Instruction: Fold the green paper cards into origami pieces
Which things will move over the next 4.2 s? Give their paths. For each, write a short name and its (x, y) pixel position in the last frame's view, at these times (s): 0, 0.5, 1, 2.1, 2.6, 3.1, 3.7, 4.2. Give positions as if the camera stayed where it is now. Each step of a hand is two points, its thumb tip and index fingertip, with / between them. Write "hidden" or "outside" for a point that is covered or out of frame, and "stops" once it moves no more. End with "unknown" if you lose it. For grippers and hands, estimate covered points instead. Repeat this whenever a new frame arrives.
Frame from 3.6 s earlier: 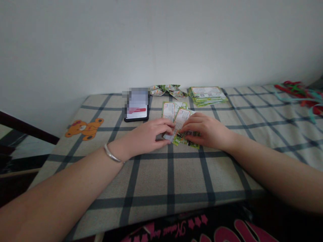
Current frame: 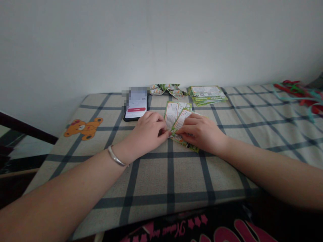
left hand: (170, 132)/(164, 134) (168, 134)/(162, 134) (164, 136)/(162, 137) (164, 136)/(160, 140) (166, 130)/(160, 134) (166, 130)/(160, 135) (166, 130)/(161, 133) (164, 132)/(163, 132)
right hand: (181, 134)/(179, 135) (181, 134)/(179, 135) (182, 134)/(180, 135) (182, 134)/(185, 137) (180, 132)/(185, 134) (179, 130)/(186, 132) (178, 131)/(179, 129) (179, 132)/(177, 133)

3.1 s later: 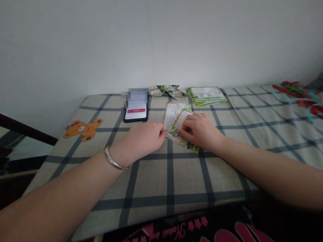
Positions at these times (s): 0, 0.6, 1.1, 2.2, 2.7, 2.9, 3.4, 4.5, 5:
right hand: (178, 131)/(186, 134) (178, 132)/(179, 130) (178, 133)/(176, 134) (188, 134)/(180, 138) (189, 136)/(180, 138) (185, 137)/(176, 137) (185, 137)/(174, 138) (180, 135)/(178, 135) (181, 134)/(178, 133)

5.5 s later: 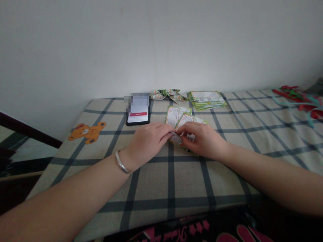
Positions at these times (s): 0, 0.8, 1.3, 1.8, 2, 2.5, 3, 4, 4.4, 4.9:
folded green and white paper card: (175, 136) (174, 131) (177, 132) (179, 131) (179, 133) (179, 131) (178, 129) (179, 133) stops
left hand: (172, 135)/(173, 133) (171, 132)/(172, 125) (173, 132)/(174, 130) (174, 130)/(175, 128) (173, 130)/(175, 130) (175, 133)/(177, 128) (176, 134)/(177, 127) (175, 136)/(176, 128) stops
right hand: (184, 138)/(177, 136) (180, 134)/(178, 134) (182, 136)/(180, 134) (182, 135)/(181, 132) (184, 135)/(181, 133) (184, 132)/(186, 134) (182, 133)/(184, 134) (184, 132)/(180, 128) (183, 132)/(179, 131) (182, 135)/(179, 133)

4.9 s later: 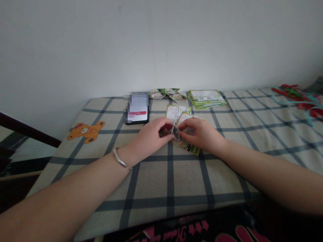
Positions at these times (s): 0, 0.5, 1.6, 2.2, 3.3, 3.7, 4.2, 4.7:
left hand: (173, 137)/(174, 127) (171, 138)/(176, 134) (170, 137)/(175, 132) (174, 137)/(174, 131) (174, 135)/(176, 132) (173, 133)/(176, 121) (170, 132)/(176, 125) (170, 131)/(170, 130)
right hand: (181, 133)/(178, 132) (181, 133)/(177, 133) (183, 134)/(178, 130) (179, 134)/(177, 127) (176, 134)/(179, 131) (180, 133)/(177, 130) (181, 139)/(178, 138) (179, 140)/(177, 138)

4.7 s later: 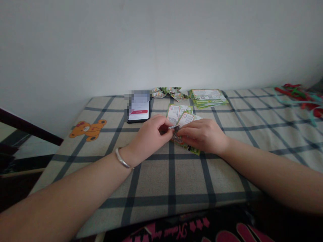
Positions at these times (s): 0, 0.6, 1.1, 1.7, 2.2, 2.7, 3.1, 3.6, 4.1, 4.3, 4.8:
left hand: (172, 130)/(172, 129) (173, 129)/(173, 126) (175, 131)/(175, 130) (172, 126)/(173, 129) (166, 123)/(172, 123) (171, 123)/(172, 127) (173, 124)/(175, 119) (175, 126)/(178, 122) (176, 129)/(179, 121) (176, 131)/(180, 123) (180, 134)/(182, 122)
right hand: (181, 139)/(179, 137) (186, 131)/(182, 131) (180, 131)/(179, 131) (182, 128)/(179, 128) (183, 131)/(183, 130) (183, 132)/(182, 129) (181, 135)/(177, 130) (181, 136)/(177, 131) (182, 130)/(181, 127) stops

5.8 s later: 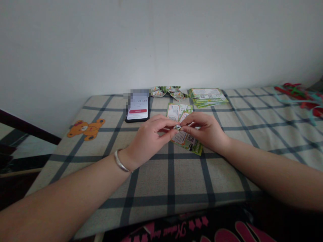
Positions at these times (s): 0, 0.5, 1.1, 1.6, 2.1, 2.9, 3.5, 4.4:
left hand: (176, 130)/(180, 126) (174, 129)/(176, 130) (173, 127)/(174, 128) (171, 128)/(171, 130) (172, 128)/(173, 131) (174, 129)/(177, 124) (173, 132)/(175, 133) (175, 133)/(173, 124)
right hand: (180, 128)/(181, 129) (178, 131)/(178, 130) (176, 133)/(179, 131) (182, 125)/(181, 124) (181, 127)/(185, 129) (180, 129)/(179, 128) (178, 134)/(176, 134) (180, 135)/(178, 134)

